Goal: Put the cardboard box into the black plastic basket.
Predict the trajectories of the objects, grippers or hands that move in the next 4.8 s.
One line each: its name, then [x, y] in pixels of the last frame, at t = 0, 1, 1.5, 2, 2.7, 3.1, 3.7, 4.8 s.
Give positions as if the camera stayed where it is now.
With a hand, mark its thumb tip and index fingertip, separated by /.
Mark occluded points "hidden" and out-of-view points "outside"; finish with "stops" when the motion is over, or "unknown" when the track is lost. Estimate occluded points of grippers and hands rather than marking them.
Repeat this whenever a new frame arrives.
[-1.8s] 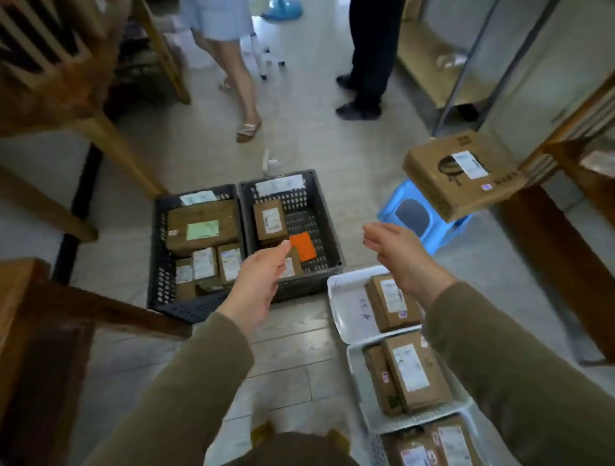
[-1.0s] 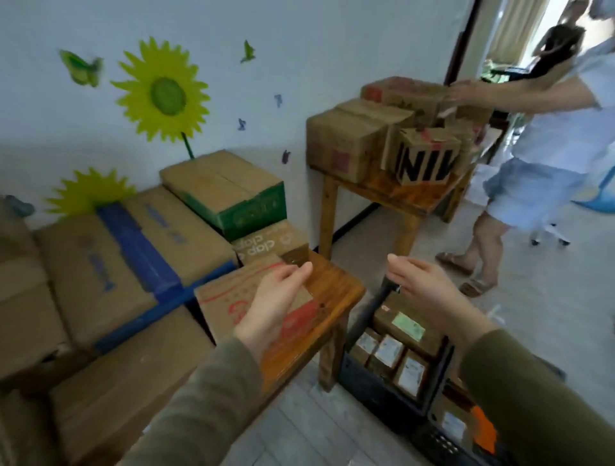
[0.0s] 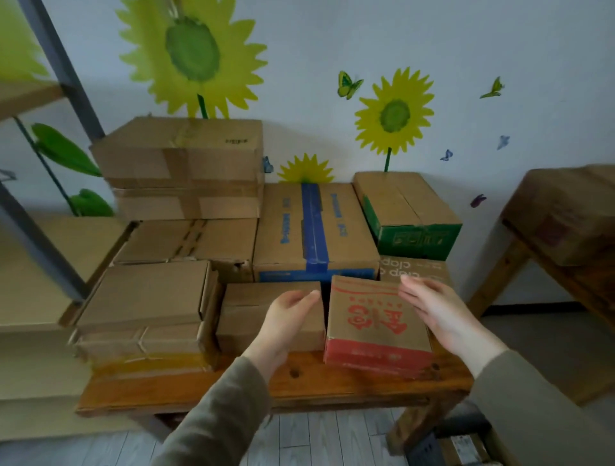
flat brown cardboard box with white label: [145, 295] [113, 285] [119, 276] [129, 215] [143, 160] [154, 171] [157, 182] [157, 186]
left hand: [318, 290]/[302, 287] [96, 298]/[90, 298] [110, 292]/[104, 286] [139, 233]/[128, 211] [126, 163]/[127, 166] [125, 175]/[129, 165] [128, 176]/[128, 174] [165, 211]/[164, 194]
right hand: [396, 276]/[397, 274] [195, 286]/[213, 282] [203, 286]/[220, 278] [231, 213]/[246, 214] [239, 135]/[260, 153] [247, 148]/[261, 163] [247, 181]/[256, 179] [235, 210]/[236, 204]

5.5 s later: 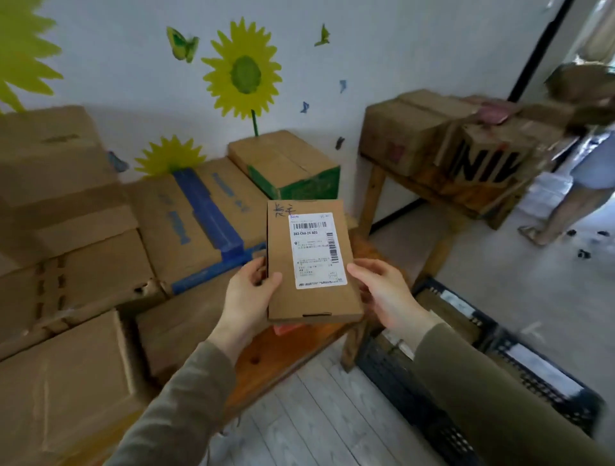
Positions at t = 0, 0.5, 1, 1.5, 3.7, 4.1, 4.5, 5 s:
flat brown cardboard box with white label: [312, 260] [478, 288] [568, 296] [610, 324] [500, 379] stops
left hand: [278, 270]/[268, 252] [460, 286]/[446, 271] [545, 282]/[533, 271] [594, 311]/[577, 296] unknown
right hand: [347, 261]/[348, 259] [529, 298]/[527, 294] outside/[612, 307] outside [513, 400]/[510, 398] [531, 400]/[530, 405] [562, 375]/[560, 379] [578, 323]/[573, 330]

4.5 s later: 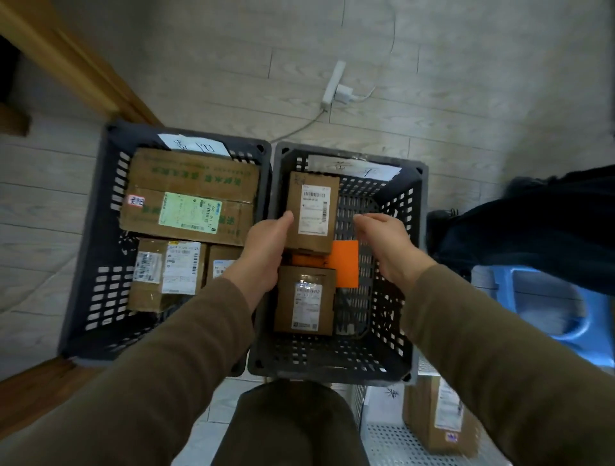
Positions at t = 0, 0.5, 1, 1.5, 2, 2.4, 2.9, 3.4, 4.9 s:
left hand: [293, 213]/[295, 220] [128, 236]/[166, 223] unknown
right hand: [354, 220]/[357, 215] [285, 190]/[305, 181] unknown

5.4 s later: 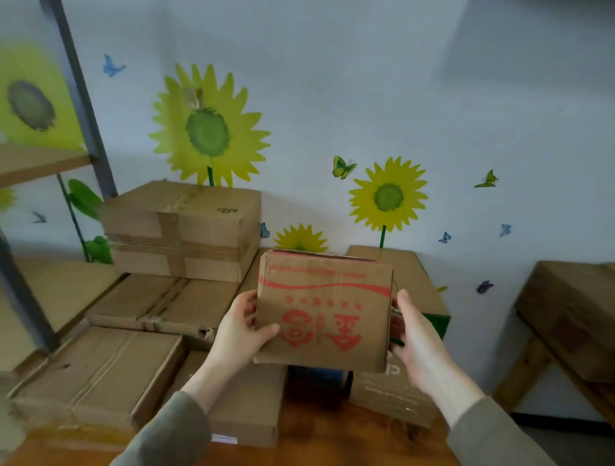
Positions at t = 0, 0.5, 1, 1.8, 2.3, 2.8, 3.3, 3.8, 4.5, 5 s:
cardboard box with red sides and red print: [324, 310] [321, 287] [322, 291] [322, 291] [320, 289] [308, 287] [303, 288] [303, 294] [324, 313] [334, 330]
left hand: [277, 328]/[262, 293] [267, 259]/[262, 276] [264, 273]/[260, 281] [273, 289]/[267, 284] [269, 289]/[266, 277] [255, 269]/[245, 265] [260, 262]/[242, 252] [274, 266]/[258, 257] [303, 299]/[286, 282] [311, 317]/[304, 299]
right hand: [397, 289]/[387, 291] [386, 273]/[371, 280] [375, 281]/[366, 284] [371, 297]/[364, 292] [367, 302]/[363, 294] [371, 281]/[369, 271] [358, 288]/[373, 277] [345, 306]/[348, 298] [363, 318]/[364, 309] [374, 334]/[379, 323]

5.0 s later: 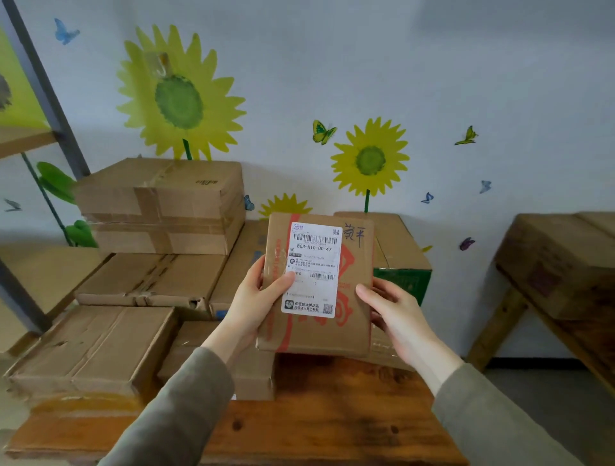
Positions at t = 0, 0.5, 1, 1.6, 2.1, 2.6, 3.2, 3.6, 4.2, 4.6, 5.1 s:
cardboard box with red sides and red print: [316, 284] [341, 342] outside outside outside outside outside outside outside outside outside
left hand: [294, 273]/[287, 258] [320, 320]/[319, 305] [462, 445]/[450, 417] outside outside outside outside outside outside outside outside
right hand: [355, 285]/[359, 276] [387, 350]/[390, 348] outside outside outside outside outside outside outside outside outside

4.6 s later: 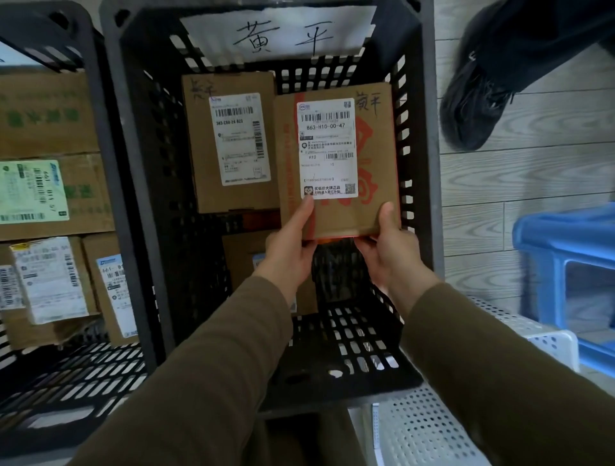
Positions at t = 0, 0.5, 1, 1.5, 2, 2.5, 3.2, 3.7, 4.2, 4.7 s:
cardboard box with red sides and red print: [337, 160] [332, 146] [333, 145] [332, 143] [331, 145] [331, 144] [331, 147] [330, 154] stops
left hand: [316, 199]/[307, 206] [320, 178]/[313, 192] [326, 184]/[319, 193] [319, 190]/[315, 196] [319, 190]/[315, 193] [311, 190]/[309, 197] [312, 196]/[309, 203] [310, 204]/[309, 209] stops
right hand: [384, 204]/[373, 218] [375, 188]/[369, 196] [362, 193]/[358, 201] [352, 164]/[350, 189] [352, 173]/[355, 200] [361, 166]/[364, 191] [367, 187]/[361, 194] [377, 183]/[357, 189] [381, 183]/[367, 201] [379, 186]/[365, 202]

